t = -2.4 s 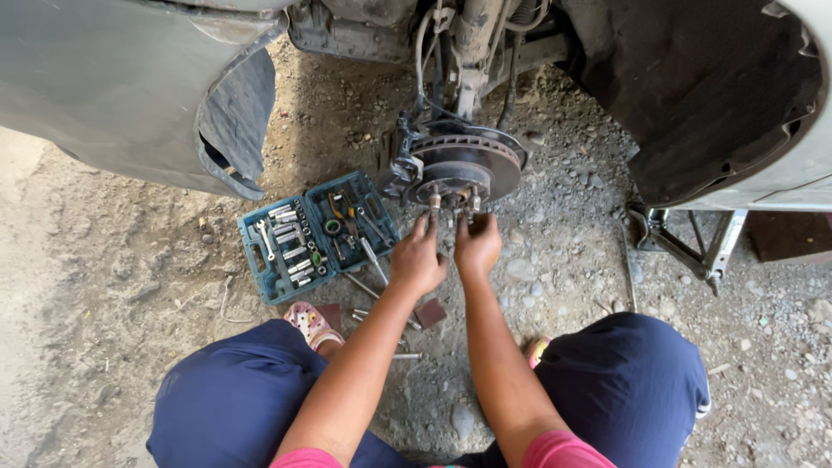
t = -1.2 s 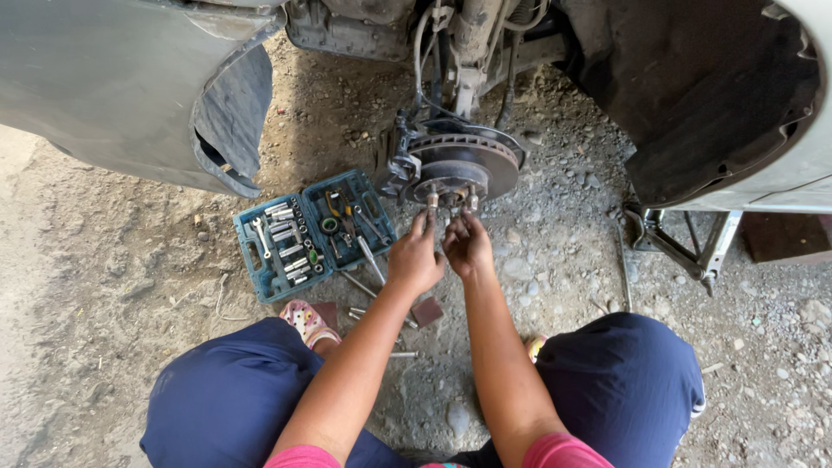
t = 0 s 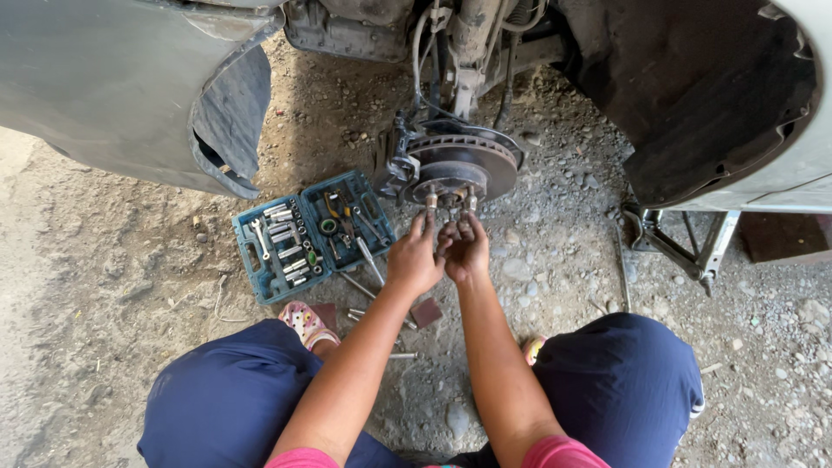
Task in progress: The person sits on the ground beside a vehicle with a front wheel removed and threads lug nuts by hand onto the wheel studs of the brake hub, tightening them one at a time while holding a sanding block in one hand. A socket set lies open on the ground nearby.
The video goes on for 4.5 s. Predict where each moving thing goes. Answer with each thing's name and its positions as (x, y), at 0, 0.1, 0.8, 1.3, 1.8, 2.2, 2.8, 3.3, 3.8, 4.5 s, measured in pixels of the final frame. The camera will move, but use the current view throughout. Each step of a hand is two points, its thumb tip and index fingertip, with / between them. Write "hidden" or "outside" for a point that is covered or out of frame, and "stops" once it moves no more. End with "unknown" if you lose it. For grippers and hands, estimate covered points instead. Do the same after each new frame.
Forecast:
chrome lug nut: (471, 205) (470, 208) (469, 208) (468, 215) (463, 228) (460, 239) (454, 254) (450, 256) (454, 255) (462, 262)
left hand: (443, 254)/(430, 204) (444, 252)/(431, 203) (441, 259)/(428, 208) (443, 256)/(429, 207) (442, 256)/(430, 205) (435, 201)/(426, 195) (437, 191)/(433, 202) (435, 195)/(440, 202) (419, 205)/(440, 210) (441, 201)/(438, 205)
right hand: (474, 209)/(457, 214) (478, 210)/(454, 213) (477, 211)/(458, 219) (474, 208)/(455, 213) (471, 211)/(466, 221) (455, 245)/(449, 249) (459, 230)/(455, 238) (458, 233)/(453, 238) (460, 232)/(455, 239) (468, 241)/(463, 248)

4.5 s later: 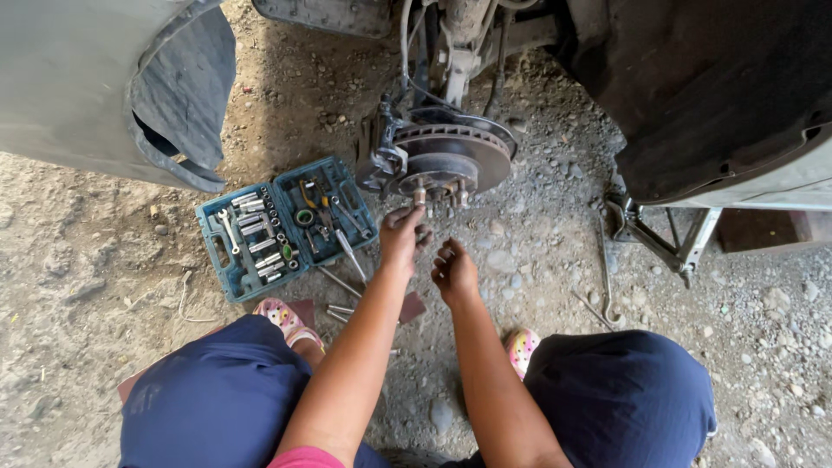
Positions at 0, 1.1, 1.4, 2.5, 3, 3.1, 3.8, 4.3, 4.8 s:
left hand: (425, 192)/(422, 196) (404, 195)/(419, 196) (407, 197)/(419, 197) (416, 199)/(427, 203) (415, 197)/(421, 202) (413, 199)/(421, 207) (429, 201)/(417, 205) (422, 204)/(424, 207) (420, 203)/(420, 205)
right hand: (451, 233)/(446, 240) (450, 233)/(446, 240) (450, 233)/(444, 240) (457, 236)/(451, 242) (454, 237)/(447, 243) (454, 238)/(447, 244) (417, 250)/(425, 251) (421, 247)/(435, 247) (437, 234)/(446, 240)

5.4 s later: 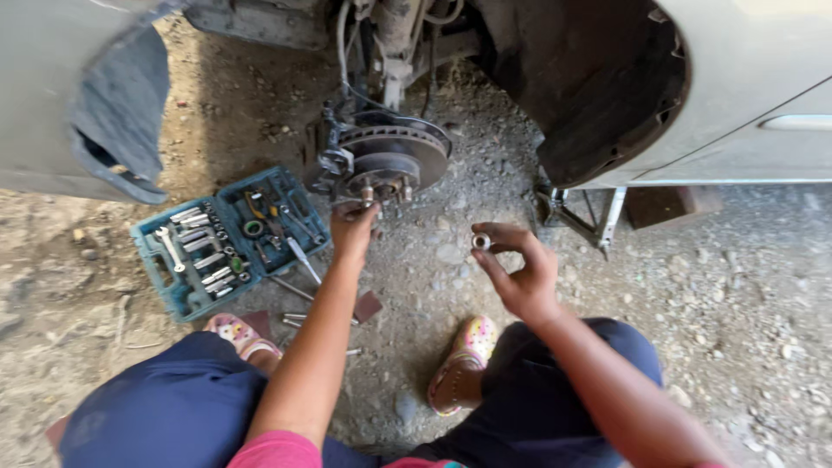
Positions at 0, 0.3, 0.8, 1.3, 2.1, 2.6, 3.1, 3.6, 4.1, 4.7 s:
chrome lug nut: (481, 242) (499, 278) (497, 293) (512, 286) (503, 287) (453, 236) (450, 238) stops
left hand: (374, 200)/(366, 203) (362, 205)/(361, 211) (365, 210)/(360, 212) (357, 208)/(370, 217) (356, 216)/(364, 219) (358, 214)/(366, 219) (364, 211)/(364, 214) (362, 211)/(363, 217) (359, 213)/(372, 217) (366, 212)/(371, 213)
right hand: (473, 250)/(487, 235) (492, 280)/(513, 261) (488, 302)/(511, 277) (497, 290)/(526, 273) (497, 285)/(517, 274) (453, 251)/(463, 241) (449, 252)/(459, 242) (449, 252)/(457, 242) stops

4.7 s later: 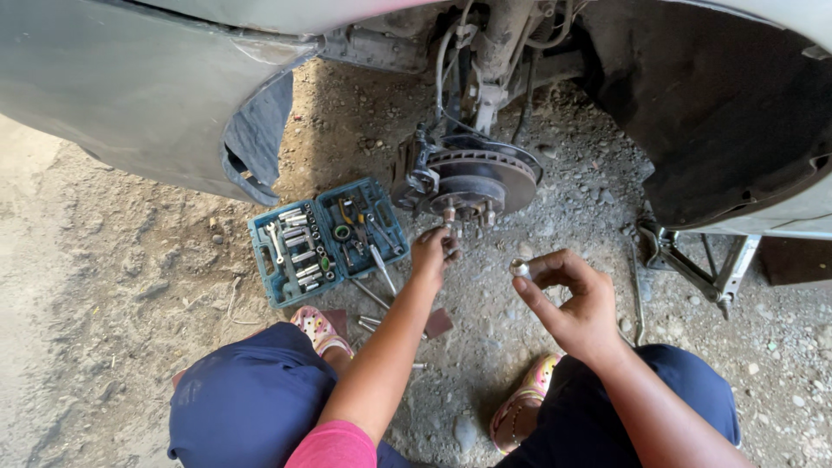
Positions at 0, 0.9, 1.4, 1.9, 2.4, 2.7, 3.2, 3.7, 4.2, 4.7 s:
chrome lug nut: (449, 226) (500, 243) (516, 273) (513, 263) (511, 262) (516, 264) (528, 270) (514, 267) (511, 259) (536, 259)
chrome lug nut: (520, 269) (536, 262) (536, 262) (551, 263) (586, 267) (566, 270) (552, 269) (538, 268) (540, 269) (561, 267)
left hand: (447, 227)/(451, 229) (496, 256)/(497, 239) (511, 279)/(516, 258) (510, 277)/(514, 257) (508, 274)/(513, 255) (509, 277)/(514, 254) (525, 279)/(531, 257) (518, 281)/(521, 256) (512, 276)/(513, 253) (528, 273)/(528, 254)
right hand: (520, 284)/(530, 276) (533, 275)/(551, 259) (551, 284)/(563, 267) (551, 276)/(563, 263) (562, 282)/(582, 267) (561, 280)/(586, 269) (571, 284)/(593, 276) (553, 293)/(571, 281) (542, 287)/(560, 277) (559, 286)/(570, 264)

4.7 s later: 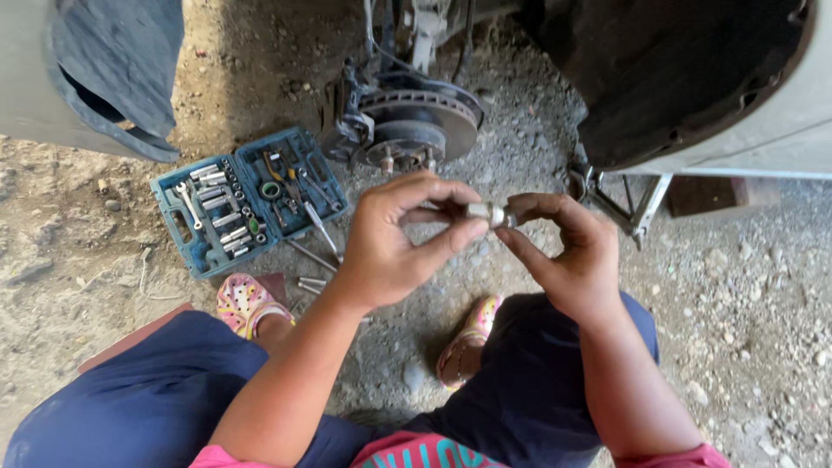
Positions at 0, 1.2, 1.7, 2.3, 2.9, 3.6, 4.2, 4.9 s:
chrome lug nut: (484, 212) (496, 215) (493, 208) (489, 206) (486, 207) (462, 198) (454, 187) (444, 182)
chrome lug nut: (507, 217) (507, 210) (512, 208) (566, 179) (501, 199) (520, 188) (493, 186) (488, 168)
left hand: (476, 228)/(475, 206) (487, 228)/(492, 197) (485, 225)/(486, 201) (485, 227)/(484, 202) (477, 223)/(476, 199) (459, 217)/(456, 192) (446, 202)/(442, 179) (435, 201)/(431, 177)
right hand: (505, 237)/(516, 213) (515, 224)/(527, 211) (527, 218)/(545, 207) (536, 203)/(550, 206) (509, 212)/(523, 202) (507, 214)/(517, 196) (499, 197)/(503, 183) (485, 189)/(490, 177)

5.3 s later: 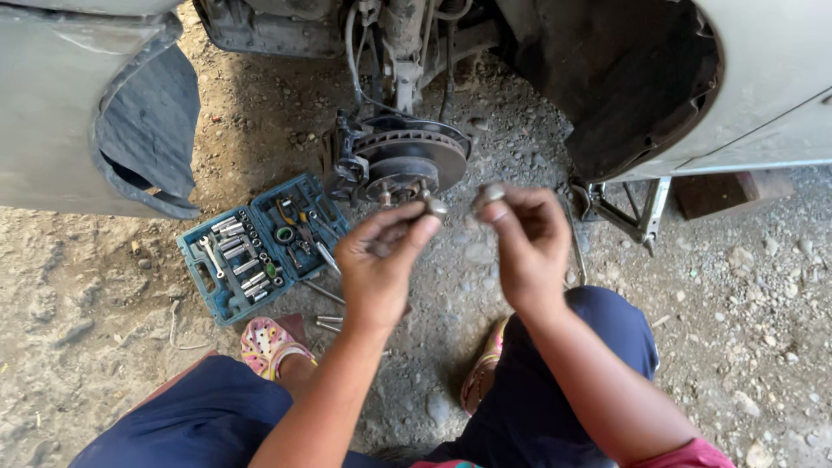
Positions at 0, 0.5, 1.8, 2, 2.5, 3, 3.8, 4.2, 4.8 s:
chrome lug nut: (435, 208) (438, 211) (443, 215) (429, 211) (404, 203) (387, 198) (382, 200) stops
chrome lug nut: (491, 195) (475, 207) (455, 202) (429, 211) (438, 196) (437, 192) (420, 195) stops
left hand: (432, 227)/(427, 212) (438, 231)/(430, 206) (442, 230)/(436, 210) (379, 214)/(388, 201) (388, 221)/(389, 223) (389, 195)/(390, 206) (378, 195)/(388, 196) (377, 193)/(391, 198) (376, 198)/(395, 198)
right hand: (489, 211)/(495, 197) (476, 230)/(484, 214) (468, 215)/(469, 204) (431, 224)/(439, 213) (444, 203)/(437, 210) (438, 196)/(430, 205) (423, 194)/(416, 204) stops

